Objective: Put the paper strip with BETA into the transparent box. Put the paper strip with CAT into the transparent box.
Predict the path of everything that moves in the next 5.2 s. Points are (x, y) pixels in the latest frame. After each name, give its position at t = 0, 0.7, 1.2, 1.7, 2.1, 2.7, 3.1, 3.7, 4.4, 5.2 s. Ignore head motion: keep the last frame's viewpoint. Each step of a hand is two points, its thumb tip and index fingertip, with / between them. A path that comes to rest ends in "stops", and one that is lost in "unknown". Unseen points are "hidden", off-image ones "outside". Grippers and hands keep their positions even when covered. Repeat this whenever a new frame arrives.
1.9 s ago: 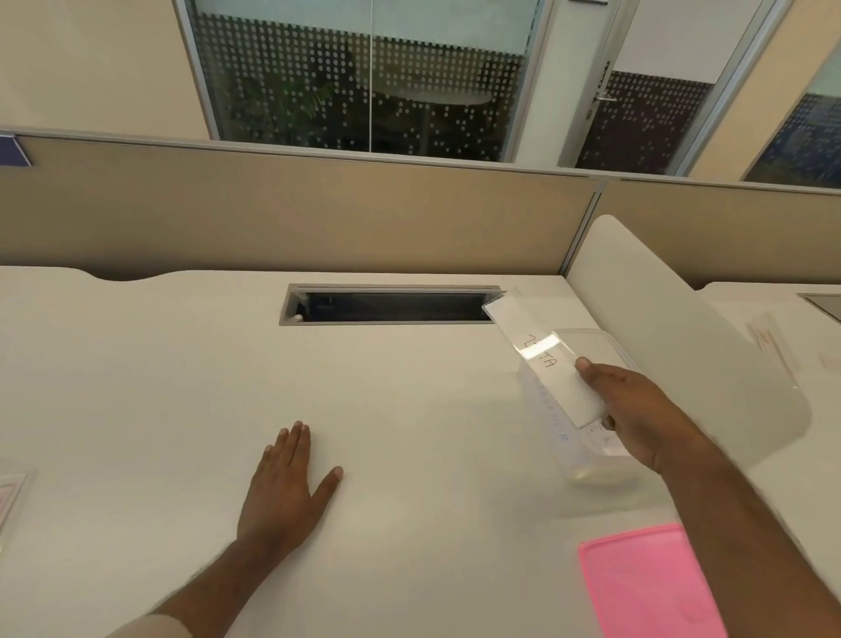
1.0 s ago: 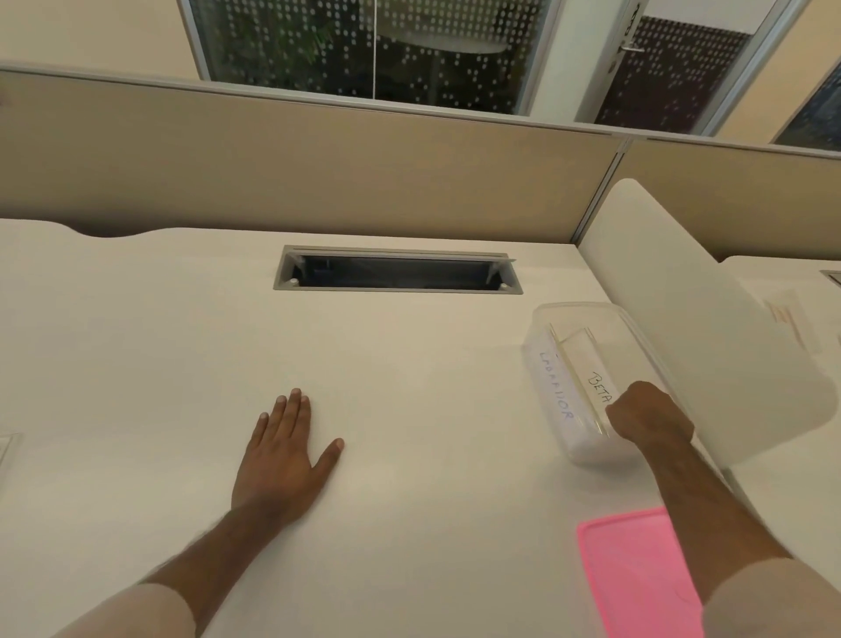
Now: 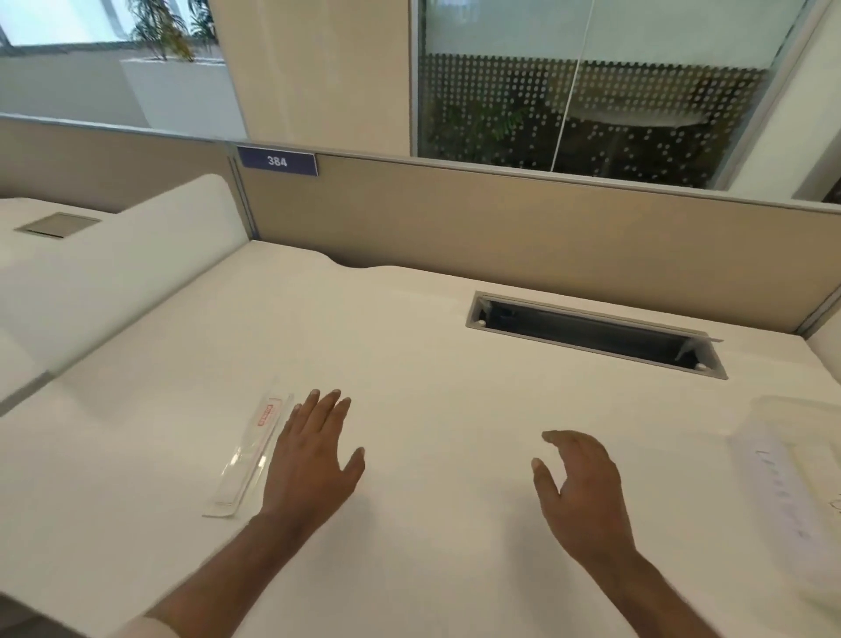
paper strip labeled CAT in clear holder: (250, 454) (258, 437) (350, 437) (448, 445) (513, 458) (551, 472) (562, 473) (571, 467) (573, 466) (681, 437)
left hand: (359, 451)/(344, 404) (246, 467)/(241, 483) (306, 457)/(302, 459) (387, 444)/(392, 438) (441, 410)/(455, 427) (474, 409)/(488, 444) (496, 413)/(494, 417) (525, 498)/(524, 425) (535, 492)/(530, 421) (526, 463)/(488, 403)
right hand: (539, 469)/(542, 444) (360, 429)/(362, 402) (395, 448)/(386, 377) (503, 474)/(502, 417) (574, 488)/(584, 439) (642, 483)/(635, 462) (667, 485)/(642, 478) (683, 484)/(653, 475) (649, 526)/(641, 445) (737, 511)/(755, 450)

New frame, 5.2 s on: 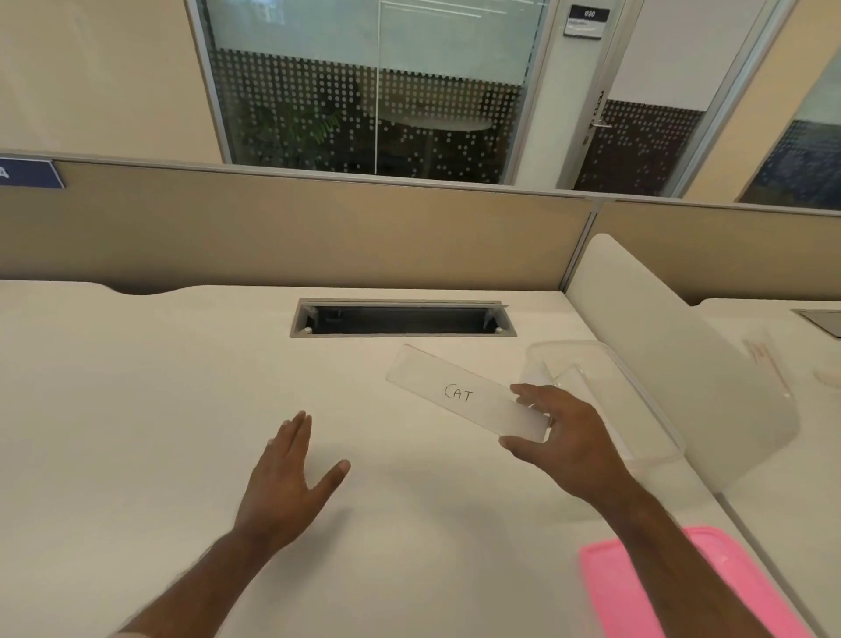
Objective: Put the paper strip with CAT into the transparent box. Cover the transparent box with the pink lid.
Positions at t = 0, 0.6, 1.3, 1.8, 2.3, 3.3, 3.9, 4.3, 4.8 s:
paper strip labeled CAT in clear holder: (465, 395) (605, 387) (595, 395) (592, 404) (592, 404) (592, 404) (592, 404) (592, 404) hidden
pink plastic lid: (683, 589) (683, 589) (683, 589) (683, 589) (683, 589) (799, 626) outside outside outside
left hand: (341, 461)/(303, 412) (340, 468)/(305, 427) (339, 465)/(305, 426) (339, 465)/(306, 427) (340, 469)/(308, 429) (593, 605)/(584, 620) (494, 560)/(498, 537) (477, 479)/(494, 471) (600, 367)/(613, 357)
right hand: (503, 444)/(509, 391) (618, 418)/(651, 387) (603, 435)/(637, 411) (617, 418)/(628, 410) (647, 534)/(641, 533) (727, 573)/(722, 555) (690, 542)/(688, 510) (798, 456)/(697, 469) (697, 447)/(668, 458)

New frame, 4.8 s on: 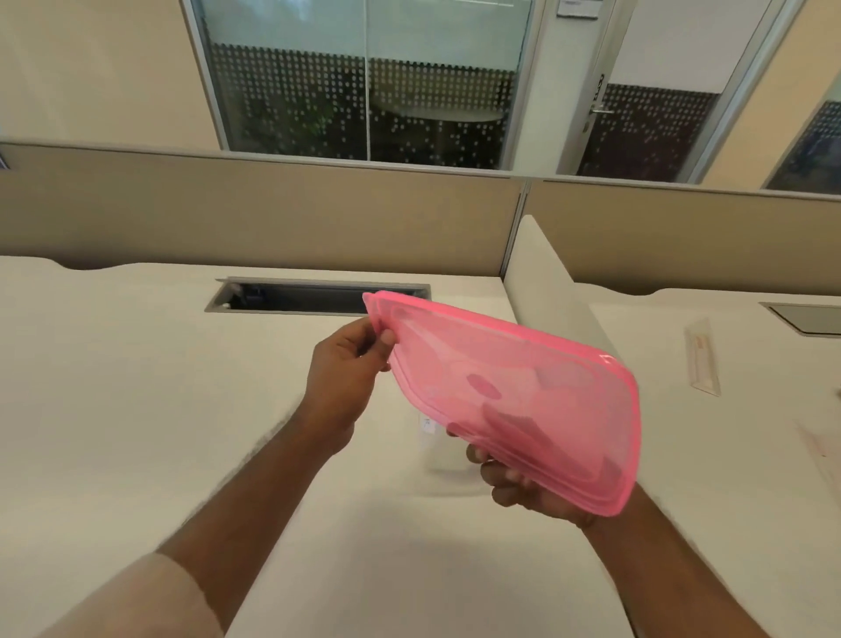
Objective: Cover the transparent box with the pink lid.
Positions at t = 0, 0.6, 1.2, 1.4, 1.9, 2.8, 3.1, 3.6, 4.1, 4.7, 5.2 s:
pink plastic lid: (506, 397) (474, 370) (463, 379) (461, 379) (463, 376) (467, 377) (466, 379) (464, 381) (464, 384) stops
left hand: (390, 334)/(400, 324) (433, 354)/(432, 342) (426, 368)/(413, 369) (423, 368)/(403, 367) (416, 365)/(397, 364) (424, 365)/(406, 360) (418, 364)/(404, 387) (415, 362)/(405, 391) (416, 363)/(405, 388) (418, 364)/(411, 388) (420, 330)/(405, 341)
right hand: (485, 420)/(456, 430) (528, 344)/(530, 333) (494, 359)/(511, 351) (493, 362)/(511, 362) (507, 369)/(498, 379) (521, 391)/(511, 415) (521, 389)/(507, 400) (519, 389)/(513, 399) (495, 318)/(498, 338) (500, 319)/(505, 336) (498, 319)/(504, 333)

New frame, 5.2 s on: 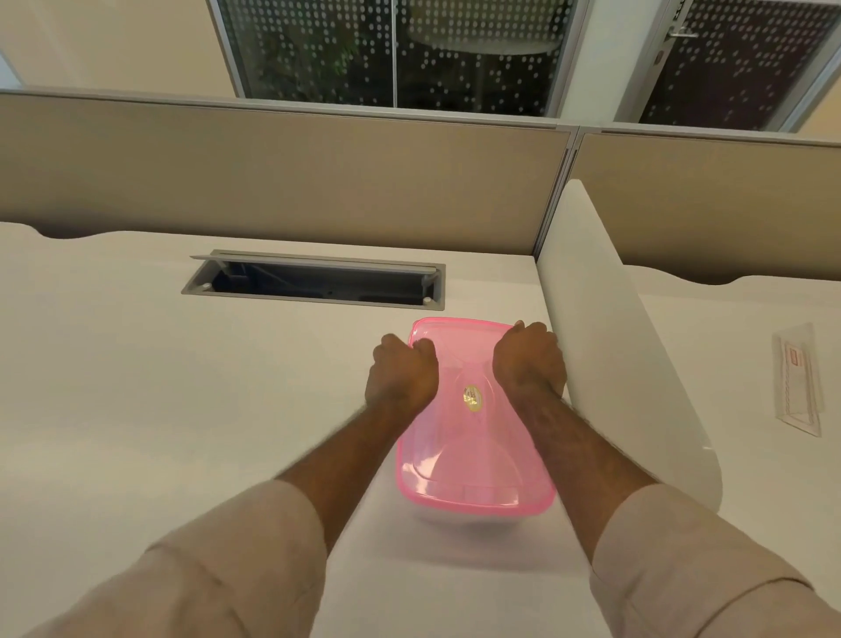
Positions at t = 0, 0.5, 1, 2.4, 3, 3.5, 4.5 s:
left hand: (418, 338)/(401, 348) (420, 308)/(407, 330) (418, 307)/(411, 336) (419, 339)/(415, 333) (420, 328)/(417, 333) (419, 338)/(411, 324) (401, 402)/(397, 441)
right hand: (523, 324)/(529, 339) (522, 324)/(529, 340) (523, 323)/(534, 341) (523, 324)/(520, 345) (520, 314)/(523, 344) (547, 399)/(543, 436) (548, 396)/(551, 425)

